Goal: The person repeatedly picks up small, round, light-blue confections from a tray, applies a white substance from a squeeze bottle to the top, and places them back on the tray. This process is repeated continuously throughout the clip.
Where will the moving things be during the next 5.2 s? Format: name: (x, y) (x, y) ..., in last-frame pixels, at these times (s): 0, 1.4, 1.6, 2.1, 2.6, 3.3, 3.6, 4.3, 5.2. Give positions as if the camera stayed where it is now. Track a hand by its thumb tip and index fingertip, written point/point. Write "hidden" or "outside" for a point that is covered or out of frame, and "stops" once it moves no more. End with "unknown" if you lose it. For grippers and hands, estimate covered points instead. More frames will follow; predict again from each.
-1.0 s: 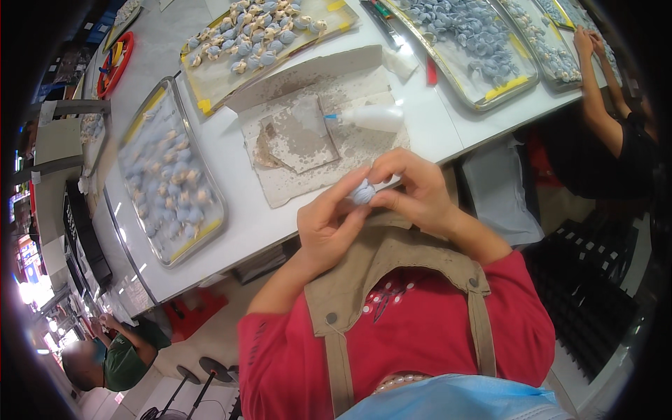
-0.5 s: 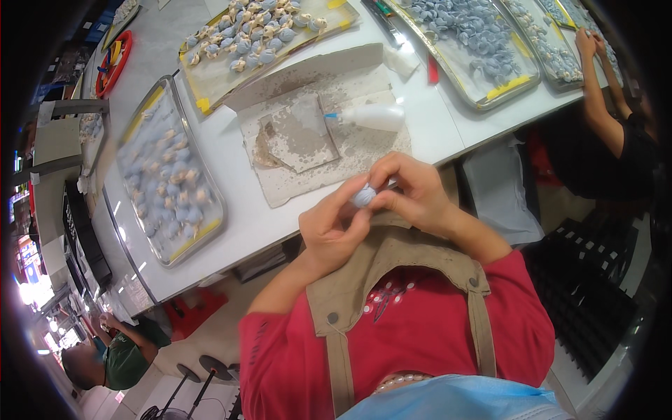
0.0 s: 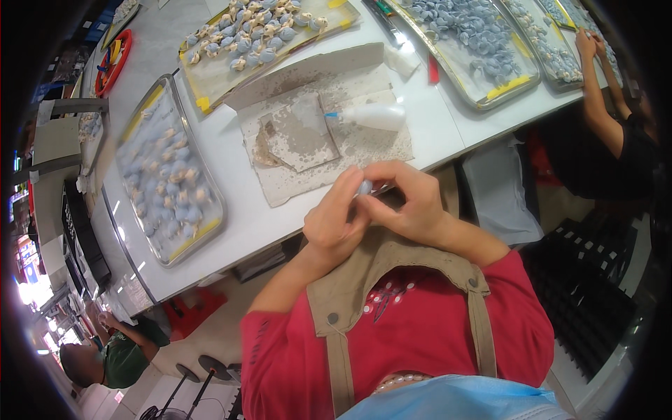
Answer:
small light-blue and cream rounded piece: (363, 189) (338, 182) (351, 179) (351, 185) (348, 184) (351, 196) (347, 189) (350, 186) (353, 187)
small light-blue shell cap: (366, 186) (414, 148) (376, 179) (359, 187) (355, 185) (357, 194) (354, 190) (357, 186) (359, 183)
left hand: (361, 197)/(355, 172) (339, 197)/(334, 163) (349, 196)/(342, 159) (358, 203)/(348, 166) (359, 200)/(345, 161) (361, 208)/(359, 175) (360, 203)/(353, 162) stops
right hand: (365, 200)/(369, 175) (418, 156)/(418, 138) (385, 190)/(388, 166) (370, 197)/(372, 179) (371, 197)/(371, 182) (374, 202)/(374, 192) (372, 195)/(372, 185) (373, 193)/(371, 182) (376, 200)/(372, 189)

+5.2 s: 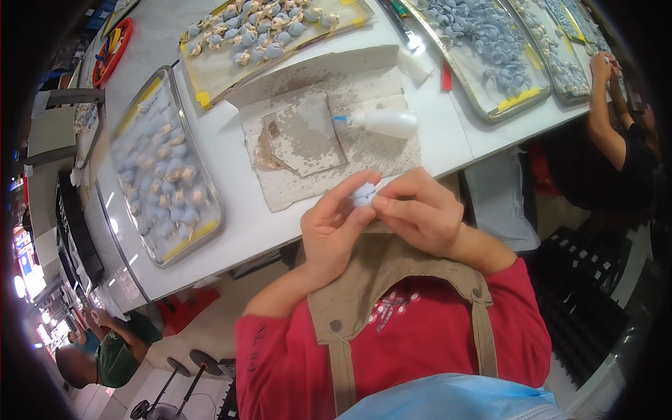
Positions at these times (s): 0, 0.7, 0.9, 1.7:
small light-blue and cream rounded piece: (361, 196) (360, 203) (365, 206) (370, 212)
small light-blue shell cap: (368, 193) (366, 201) (371, 202) (376, 209)
left hand: (371, 210)/(365, 172) (369, 215)/(366, 184) (370, 218)/(369, 182) (368, 221)/(377, 198)
right hand: (384, 211)/(382, 201) (390, 210)/(386, 194) (385, 208)/(379, 165) (376, 222)/(358, 189)

